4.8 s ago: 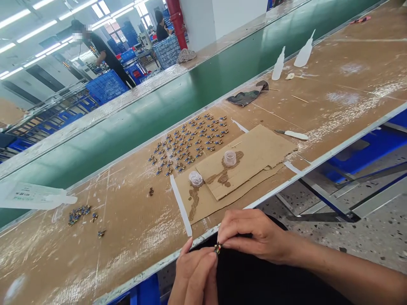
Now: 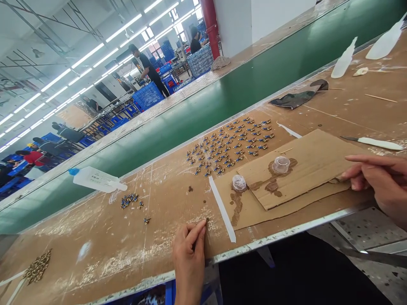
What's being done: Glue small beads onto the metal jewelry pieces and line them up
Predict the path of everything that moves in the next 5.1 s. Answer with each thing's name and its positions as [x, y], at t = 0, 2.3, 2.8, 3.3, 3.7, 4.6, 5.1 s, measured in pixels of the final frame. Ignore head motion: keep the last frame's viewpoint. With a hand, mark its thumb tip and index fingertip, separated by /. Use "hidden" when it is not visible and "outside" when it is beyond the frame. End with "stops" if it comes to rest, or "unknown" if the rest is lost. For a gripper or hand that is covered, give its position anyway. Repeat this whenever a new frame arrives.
small metal jewelry piece: hidden hidden hidden [169, 178] [208, 195] [237, 233] [254, 255]
white-handled knife: [375, 142] [375, 142] [375, 142] [375, 142] [375, 142] [368, 135] outside
left hand: [204, 230]/[206, 222] [142, 204]/[141, 203] [147, 215]/[142, 212] [183, 212]/[175, 207] [210, 198]/[196, 193] unknown

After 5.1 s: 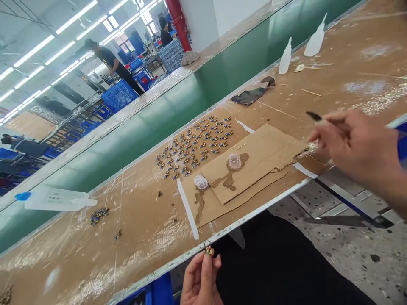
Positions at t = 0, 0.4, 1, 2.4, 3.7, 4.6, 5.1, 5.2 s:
small metal jewelry piece: [209, 251] [217, 260] [230, 276] [232, 286] [237, 288] [229, 277] [231, 271] [232, 272]
white-handled knife: [326, 125] [247, 241] [246, 271] [243, 274] [245, 294] [242, 251] [245, 255] [246, 258]
right hand: [306, 134]/[305, 143] [233, 243]/[238, 259] [238, 270]/[246, 288] [237, 262]/[258, 289] [239, 283]/outside [239, 244]/[251, 269] [237, 273]/[233, 270] [238, 274]/[237, 275]

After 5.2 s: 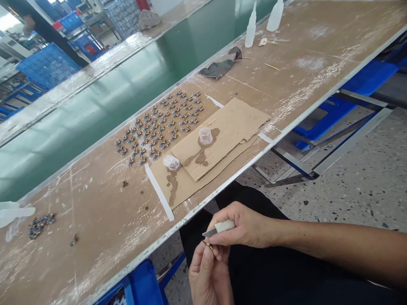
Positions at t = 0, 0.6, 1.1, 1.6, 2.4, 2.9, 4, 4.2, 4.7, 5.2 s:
small metal jewelry piece: [208, 244] [207, 247] [209, 247] [214, 245] [210, 253] [213, 255] [213, 261] [210, 258] [205, 250] [205, 246]
white-handled knife: [220, 228] [217, 225] [216, 237] [220, 248] [220, 253] [220, 256] [223, 261] [220, 258] [217, 224] [218, 227]
left hand: [205, 247]/[208, 244] [205, 252]/[203, 250] [206, 246]/[209, 256] [213, 254]/[216, 262] [211, 256]/[207, 250] [214, 259]/[213, 253] [216, 265]/[208, 258] [212, 266]/[205, 259] [206, 256]/[204, 253] [206, 250]/[206, 247]
right hand: [211, 245]/[212, 245] [213, 241]/[216, 242] [212, 232]/[225, 244] [216, 243]/[229, 255] [215, 247]/[232, 263] [216, 251]/[232, 266] [217, 254]/[238, 269] [214, 249]/[235, 266] [211, 217]/[225, 236] [210, 244]/[210, 244]

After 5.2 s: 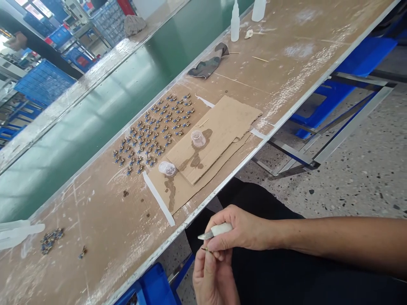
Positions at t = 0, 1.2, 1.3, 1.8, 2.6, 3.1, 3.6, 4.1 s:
small metal jewelry piece: [207, 249] [218, 252] [217, 251] [213, 255] [222, 233] [223, 228] [188, 179] [194, 131]
white-handled knife: [217, 230] [222, 234] [222, 234] [224, 213] [234, 201] [235, 200] [250, 129] [241, 106]
left hand: [207, 253]/[208, 249] [216, 253]/[215, 253] [216, 253]/[215, 251] [210, 256]/[211, 252] [225, 239]/[212, 233] [225, 234]/[212, 230] [189, 173]/[176, 174] [195, 129]/[187, 134]
right hand: [208, 249]/[210, 247] [218, 252]/[212, 249] [218, 249]/[211, 248] [211, 227]/[212, 227] [231, 228]/[228, 230] [229, 226]/[230, 229] [243, 125]/[239, 142] [239, 104]/[235, 106]

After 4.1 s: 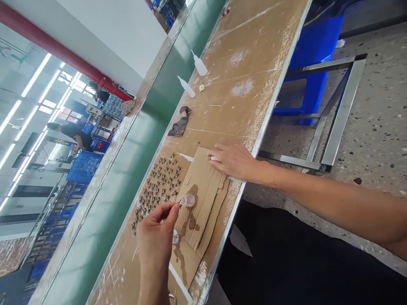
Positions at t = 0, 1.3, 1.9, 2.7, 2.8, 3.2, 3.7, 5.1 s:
small metal jewelry piece: [180, 204] [183, 200] [150, 300] [167, 299] [167, 298] [168, 297] [169, 295] outside
white-handled knife: [215, 158] [213, 158] [213, 163] [212, 168] [213, 168] [213, 167] [215, 166] [209, 179]
left hand: [179, 205]/[177, 207] [182, 200]/[180, 205] [149, 302]/outside [162, 301]/outside [162, 301]/outside [163, 299]/outside [166, 296]/[168, 303] outside
right hand: [211, 161]/[210, 159] [212, 159]/[212, 158] [214, 162]/[213, 161] [208, 165]/[214, 166] [209, 164]/[215, 166] [212, 164]/[215, 165] [214, 164]/[215, 165] outside

